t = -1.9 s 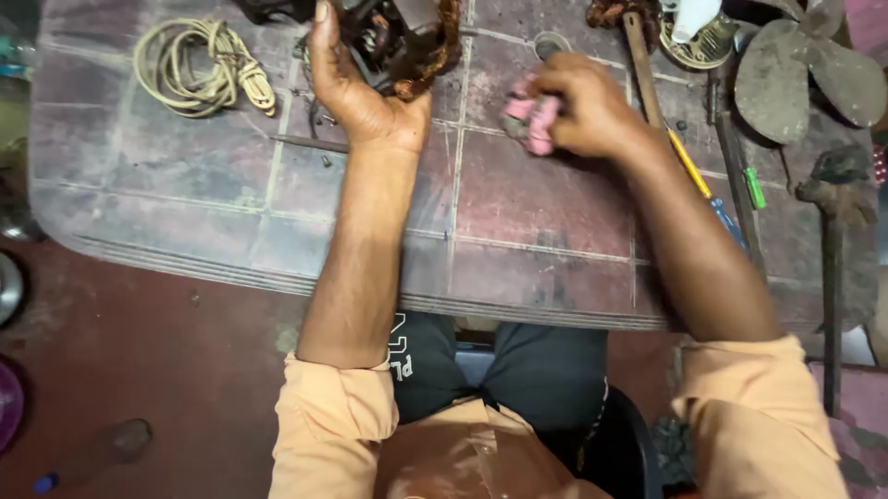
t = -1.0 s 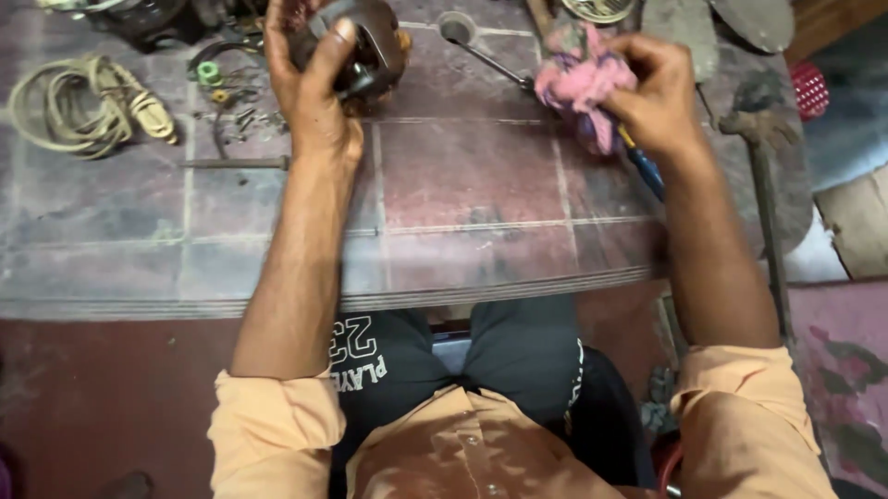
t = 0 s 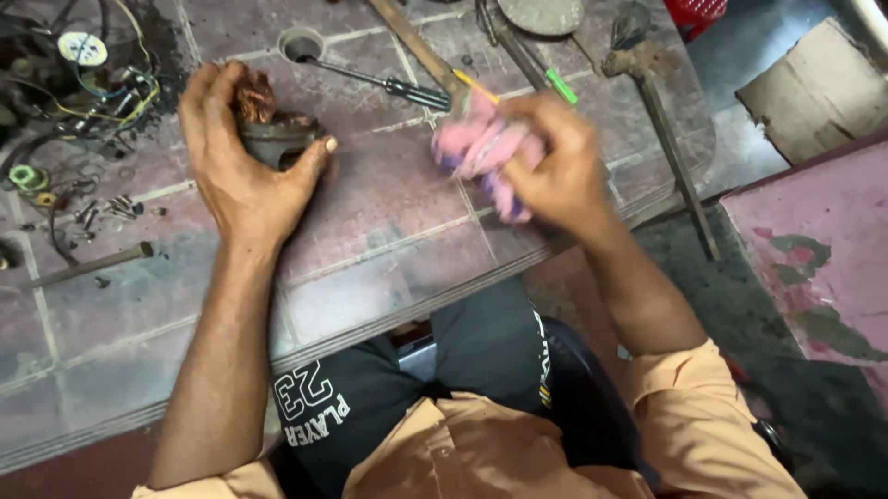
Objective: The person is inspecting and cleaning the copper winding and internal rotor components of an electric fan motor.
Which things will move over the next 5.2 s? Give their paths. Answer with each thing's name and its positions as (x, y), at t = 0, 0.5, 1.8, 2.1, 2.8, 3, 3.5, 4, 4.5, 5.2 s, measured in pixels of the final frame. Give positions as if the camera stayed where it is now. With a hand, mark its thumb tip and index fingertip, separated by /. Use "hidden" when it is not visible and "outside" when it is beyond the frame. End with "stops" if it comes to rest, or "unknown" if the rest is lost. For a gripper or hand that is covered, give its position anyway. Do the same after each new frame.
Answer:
fan motor assembly with copper winding: (275, 128) (279, 124) (255, 134) stops
pink cloth rag: (486, 152) (485, 110) (389, 165) (384, 165) (390, 124) (381, 120) (418, 197) (421, 131) (448, 176) (413, 162)
left hand: (322, 148)/(238, 75) (315, 146)/(233, 73) (345, 186)/(353, 131) (363, 198)/(327, 102) (254, 188)/(372, 94) (288, 180)/(364, 85) (298, 165)/(318, 58) (398, 181)/(381, 82) (414, 132)/(357, 48) (421, 194)/(420, 156)
right hand: (505, 151)/(508, 116) (504, 100)/(496, 83) (431, 163)/(419, 93) (400, 166)/(376, 105) (435, 114)/(373, 67) (393, 152)/(362, 93) (425, 217)/(398, 199) (433, 159)/(402, 131) (451, 187)/(429, 184) (445, 171)/(399, 174)

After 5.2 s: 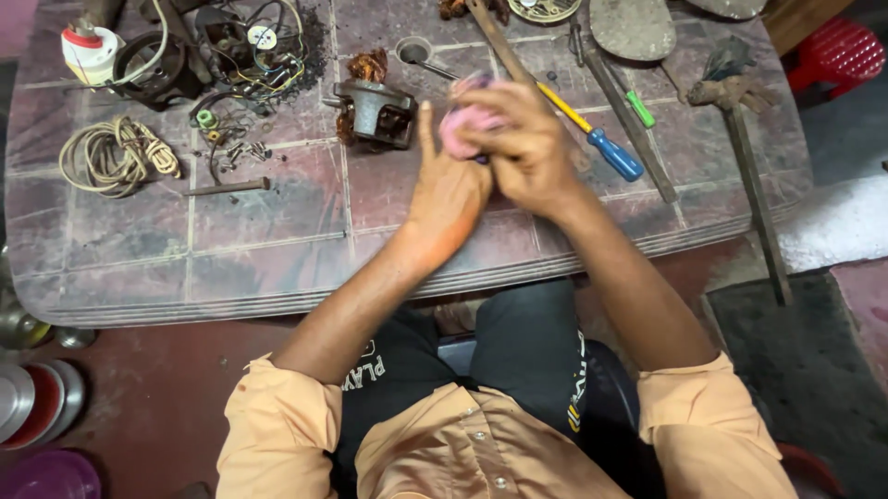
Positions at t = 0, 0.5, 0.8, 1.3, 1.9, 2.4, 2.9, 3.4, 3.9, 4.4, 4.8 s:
pink cloth rag: (469, 125) (509, 72) (481, 145) (465, 173) (483, 166) (415, 107) (470, 140) (564, 118) (567, 158) stops
left hand: (482, 172)/(490, 141) (508, 96)/(480, 31) (398, 61)/outside (436, 72)/(451, 62) (486, 142)/(476, 112) (434, 99)/(431, 82) (467, 120)/(470, 102) (484, 189)/(462, 146) (356, 201)/(330, 180) (362, 190)/(338, 165) (332, 215)/(318, 202)
right hand: (499, 144)/(458, 135) (498, 107)/(499, 74) (480, 169)/(482, 147) (488, 188)/(471, 184) (668, 115)/(591, 50) (535, 186)/(473, 122) (501, 172)/(523, 106) (528, 139)/(525, 106) (618, 164)/(644, 113) unknown

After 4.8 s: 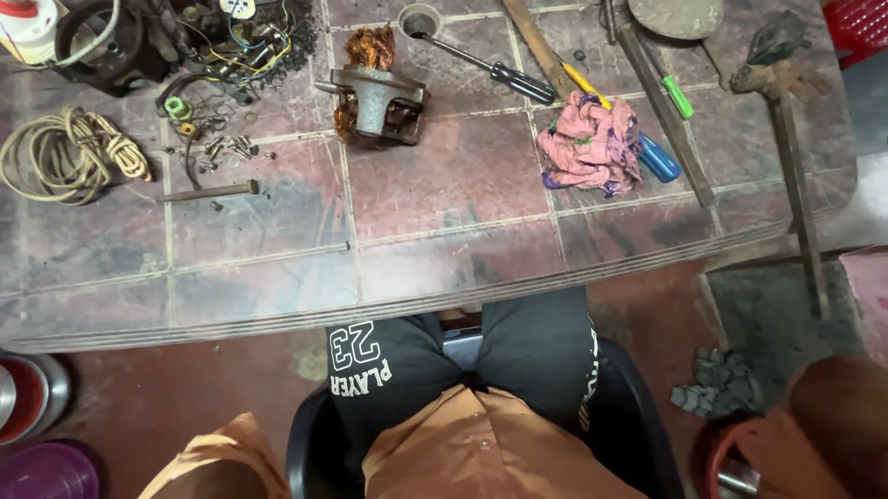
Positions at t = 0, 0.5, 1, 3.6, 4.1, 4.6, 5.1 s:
fan motor assembly with copper winding: (376, 94) (376, 94) (376, 94) (357, 61) (362, 71) (372, 44) (404, 55)
left hand: (334, 218)/(317, 205) (311, 238)/(294, 225) (339, 270)/(300, 248) unknown
right hand: (717, 256)/(738, 241) (746, 262)/(763, 252) (745, 291)/(772, 281) (406, 67)/(398, 44) (403, 73)/(401, 50) (420, 35)/(418, 21) (426, 40)/outside

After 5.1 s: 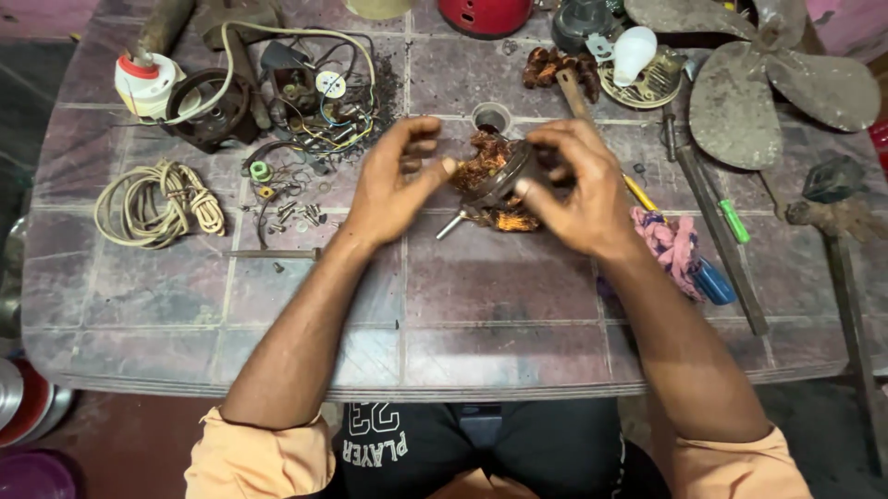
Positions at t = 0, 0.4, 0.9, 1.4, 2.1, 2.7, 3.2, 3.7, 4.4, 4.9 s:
fan motor assembly with copper winding: (497, 180) (499, 177) (502, 170) (499, 170) (497, 172) (495, 169) (499, 176) (482, 195) (498, 207) (508, 200)
left hand: (451, 167)/(437, 126) (485, 217)/(471, 141) (481, 207)/(468, 162) (482, 205)/(466, 153) (470, 204)/(462, 150) (475, 202)/(453, 136) (497, 223)/(491, 204) (482, 216)/(472, 139) (477, 202)/(479, 147) (502, 210)/(513, 142)
right hand: (527, 180)/(533, 137) (540, 210)/(533, 129) (547, 183)/(534, 143) (558, 170)/(548, 131) (570, 143)/(572, 131) (511, 195)/(540, 113) (511, 215)/(509, 126) (498, 235)/(525, 149) (556, 192)/(537, 126) (521, 199)/(534, 155)

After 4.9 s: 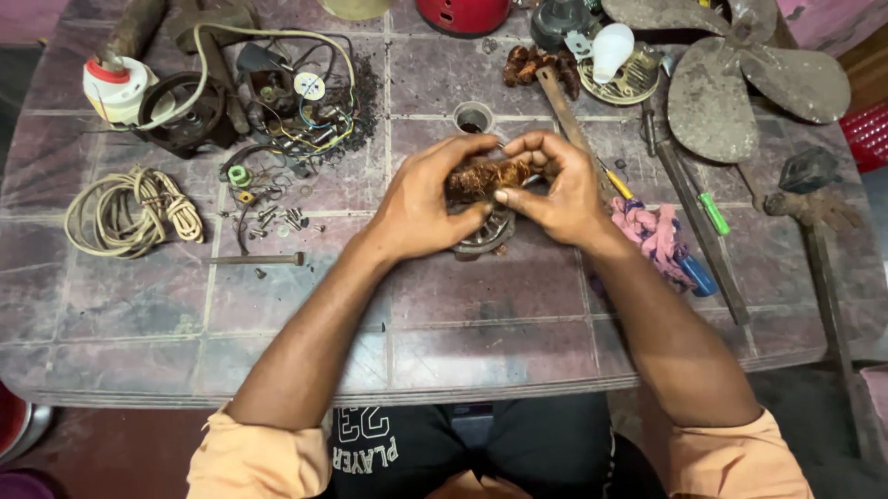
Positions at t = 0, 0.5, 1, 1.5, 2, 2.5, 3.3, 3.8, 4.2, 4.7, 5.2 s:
fan motor assembly with copper winding: (486, 198) (483, 210) (458, 208) (458, 204) (453, 207) (451, 208) (451, 208) (450, 204) (446, 189) (459, 207) (465, 227)
black-handled screwdriver: (494, 142) (494, 142) (494, 142) (584, 185) (544, 250) (511, 262) (493, 239) (483, 236) (482, 228) (512, 196) (535, 146)
left hand: (480, 208)/(489, 140) (483, 195)/(481, 164) (462, 182)/(458, 154) (458, 214)/(465, 143) (442, 207)/(462, 149) (439, 218)/(464, 149) (437, 212)/(456, 141) (433, 196)/(442, 121) (431, 183)/(436, 125) (475, 226)/(478, 144) (483, 263)/(497, 163)
right hand: (499, 197)/(510, 153) (500, 193)/(497, 172) (597, 143)/(602, 130) (608, 200)/(587, 164) (562, 267)/(551, 242) (525, 283)/(515, 255) (500, 261)/(496, 231) (486, 259)/(490, 228) (488, 247)/(502, 213) (552, 211)/(540, 194) (554, 158)/(538, 118)

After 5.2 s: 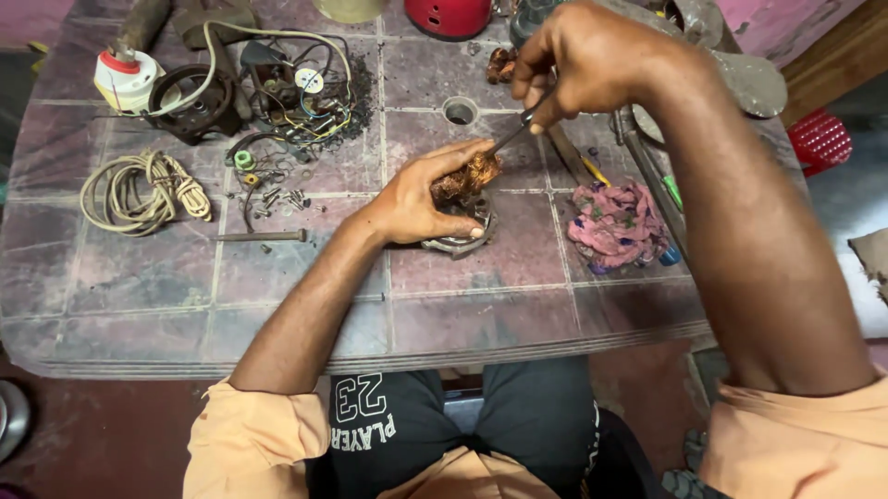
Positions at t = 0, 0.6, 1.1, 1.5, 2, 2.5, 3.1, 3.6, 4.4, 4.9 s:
fan motor assembly with copper winding: (462, 201) (473, 200) (472, 201) (475, 205) (485, 206) (479, 204) (464, 215) (461, 207) (475, 210) (487, 211)
black-handled screwdriver: (522, 125) (487, 270) (528, 162) (538, 164) (544, 192) (548, 194) (543, 267) (525, 265) (527, 278) (559, 272)
left hand: (479, 233)/(489, 142) (469, 190)/(476, 156) (468, 192)/(473, 170) (491, 215)/(477, 192) (481, 196)/(471, 185) (479, 200)/(462, 189) (467, 201)/(473, 117) (457, 195)/(458, 107) (476, 204)/(484, 114) (469, 206)/(506, 126)
right hand: (538, 135)/(523, 102) (487, 267)/(480, 255) (540, 141)/(542, 142) (546, 139)/(548, 142) (584, 168)/(568, 187) (612, 179)/(590, 190) (560, 283)/(561, 276) (525, 289)/(534, 279) (516, 294)/(513, 281) (566, 303)/(562, 284)

